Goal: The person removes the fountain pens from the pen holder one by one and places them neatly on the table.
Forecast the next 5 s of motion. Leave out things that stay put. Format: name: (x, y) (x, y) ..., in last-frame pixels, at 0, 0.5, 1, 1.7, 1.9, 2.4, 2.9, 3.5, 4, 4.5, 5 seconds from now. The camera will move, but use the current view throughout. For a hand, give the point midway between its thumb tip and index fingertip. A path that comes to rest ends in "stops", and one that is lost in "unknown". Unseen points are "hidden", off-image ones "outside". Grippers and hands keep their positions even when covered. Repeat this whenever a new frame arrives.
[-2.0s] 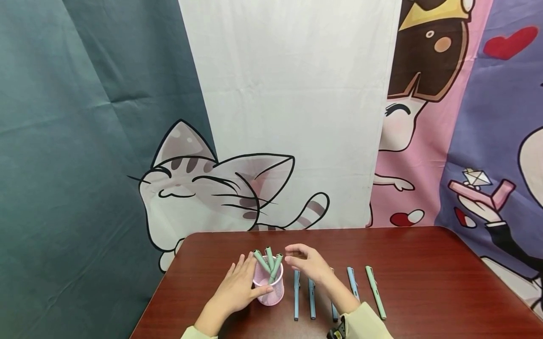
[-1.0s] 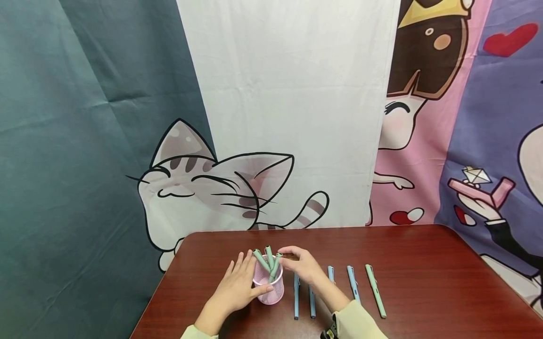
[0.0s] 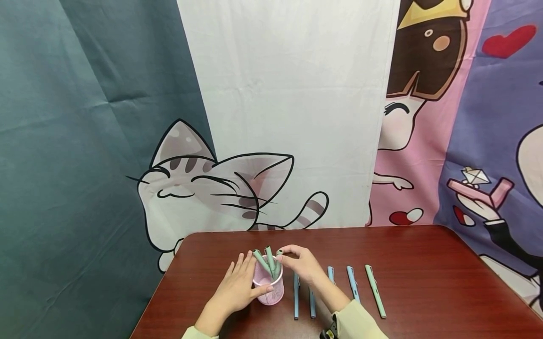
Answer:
green fountain pen: (277, 269) (280, 261) (287, 255) (313, 254) (324, 257) (344, 263) (361, 269) (379, 276) (390, 283) (393, 288) (395, 291)
right hand: (277, 257) (281, 246) (294, 236) (320, 233) (328, 234) (347, 239) (364, 242) (379, 251) (384, 258) (386, 262) (389, 266)

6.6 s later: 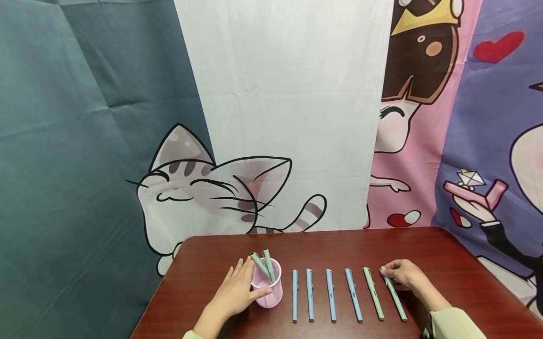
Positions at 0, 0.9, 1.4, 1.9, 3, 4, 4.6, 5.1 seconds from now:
right hand: (383, 274) (389, 273) (372, 262) (350, 258) (312, 258) (286, 257) (273, 254) (267, 254)

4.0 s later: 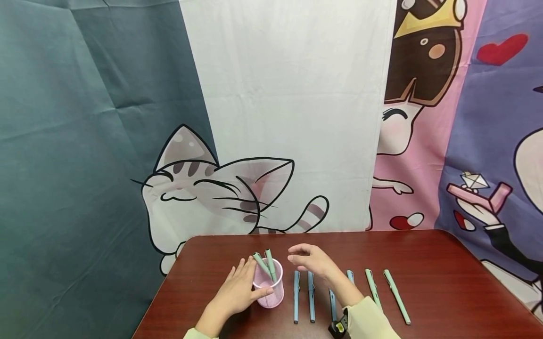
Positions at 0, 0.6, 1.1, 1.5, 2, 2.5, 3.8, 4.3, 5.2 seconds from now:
green fountain pen: (271, 265) (271, 265) (271, 265) (271, 265) (271, 266) (271, 266) (277, 250) (293, 250) (321, 260)
right hand: (288, 257) (274, 255) (269, 254) (267, 255) (265, 257) (266, 257) (279, 232) (294, 230) (320, 237)

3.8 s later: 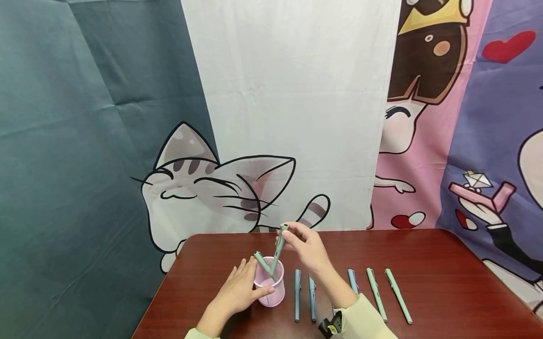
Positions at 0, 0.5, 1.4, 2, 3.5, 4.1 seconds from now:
green fountain pen: (278, 250) (295, 249) (322, 260) (344, 267) (399, 289) (420, 297)
right hand: (281, 232) (296, 230) (322, 236) (344, 243) (396, 261) (409, 269)

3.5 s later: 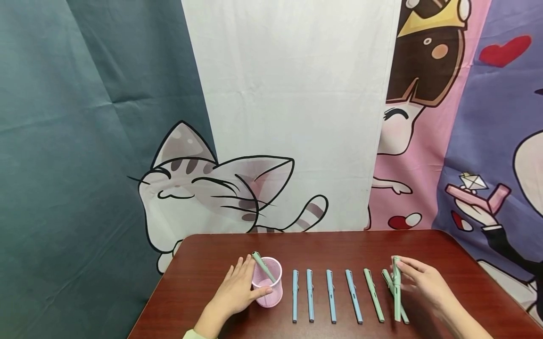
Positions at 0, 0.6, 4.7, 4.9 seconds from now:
green fountain pen: (397, 289) (417, 297) (416, 293) (415, 291)
right hand: (394, 262) (406, 269) (405, 269) (401, 261)

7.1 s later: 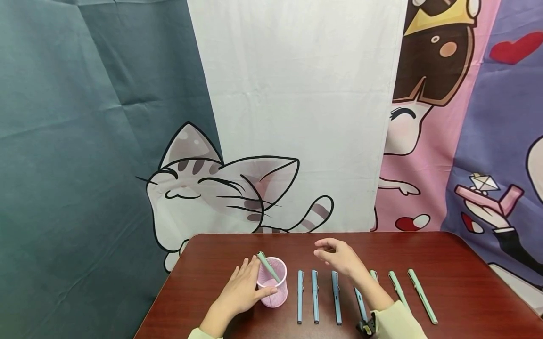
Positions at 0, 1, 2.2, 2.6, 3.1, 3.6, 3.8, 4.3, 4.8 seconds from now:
right hand: (315, 252) (292, 255) (270, 253) (265, 254) (260, 255) (260, 257) (259, 257) (260, 258) (261, 251)

